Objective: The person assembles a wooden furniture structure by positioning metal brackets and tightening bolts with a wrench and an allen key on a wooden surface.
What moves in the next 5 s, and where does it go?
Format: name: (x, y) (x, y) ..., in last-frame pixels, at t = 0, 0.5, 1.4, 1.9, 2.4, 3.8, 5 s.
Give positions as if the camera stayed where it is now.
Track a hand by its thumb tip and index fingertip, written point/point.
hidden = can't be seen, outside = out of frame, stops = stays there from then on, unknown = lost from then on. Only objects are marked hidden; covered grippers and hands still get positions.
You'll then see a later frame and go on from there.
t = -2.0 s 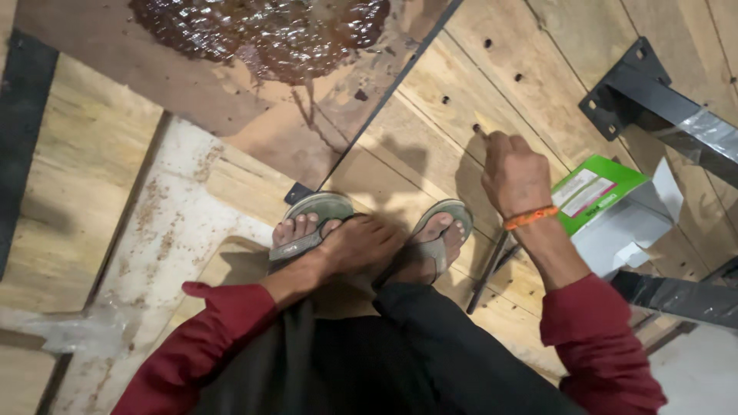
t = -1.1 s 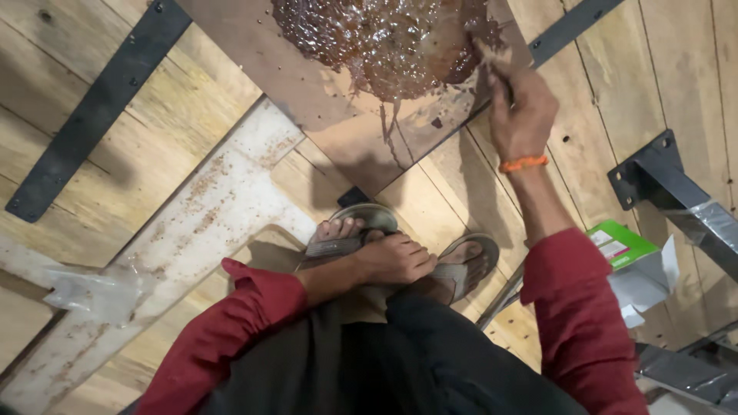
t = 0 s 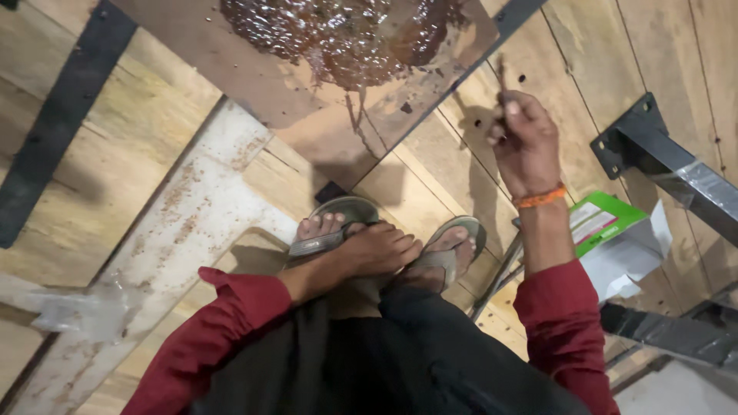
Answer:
thin wooden stick: (502, 78) (493, 134) (490, 129) (481, 128) (482, 123) (504, 114) (452, 72)
right hand: (511, 108)/(502, 99) (511, 147)/(512, 144) (500, 131)/(503, 131) (497, 139)/(493, 130) (496, 131)/(498, 131) (523, 130)/(516, 126) (463, 90)/(462, 80)

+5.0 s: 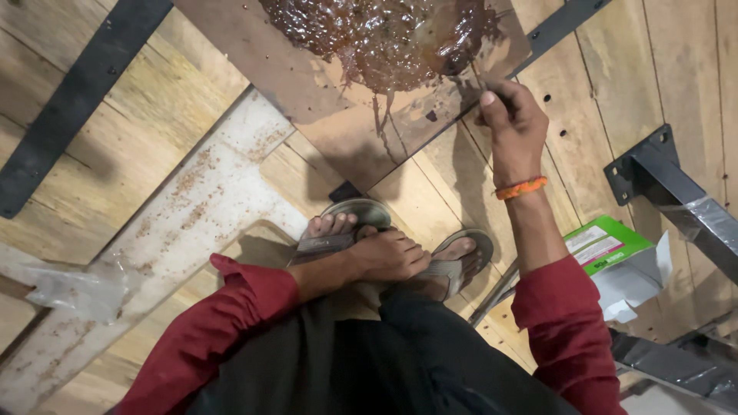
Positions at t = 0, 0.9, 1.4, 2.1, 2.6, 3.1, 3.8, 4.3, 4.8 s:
thin wooden stick: (477, 76) (607, 118) (590, 132) (581, 131) (581, 134) (571, 126) (567, 130) (572, 131) (524, 93)
left hand: (414, 265)/(423, 254) (421, 262)/(435, 249) (420, 259)/(431, 249) (425, 255)/(432, 247) (419, 260)/(431, 250) (417, 258)/(430, 246) (419, 259)/(432, 248) (420, 261)/(428, 252) (417, 268)/(429, 258)
right hand: (487, 96)/(487, 84) (603, 147)/(602, 136) (606, 149)/(607, 141) (597, 142)/(599, 141) (603, 134)/(590, 136) (581, 145)/(579, 127) (576, 154)/(574, 136) (578, 136)/(580, 135) (543, 114)/(547, 101)

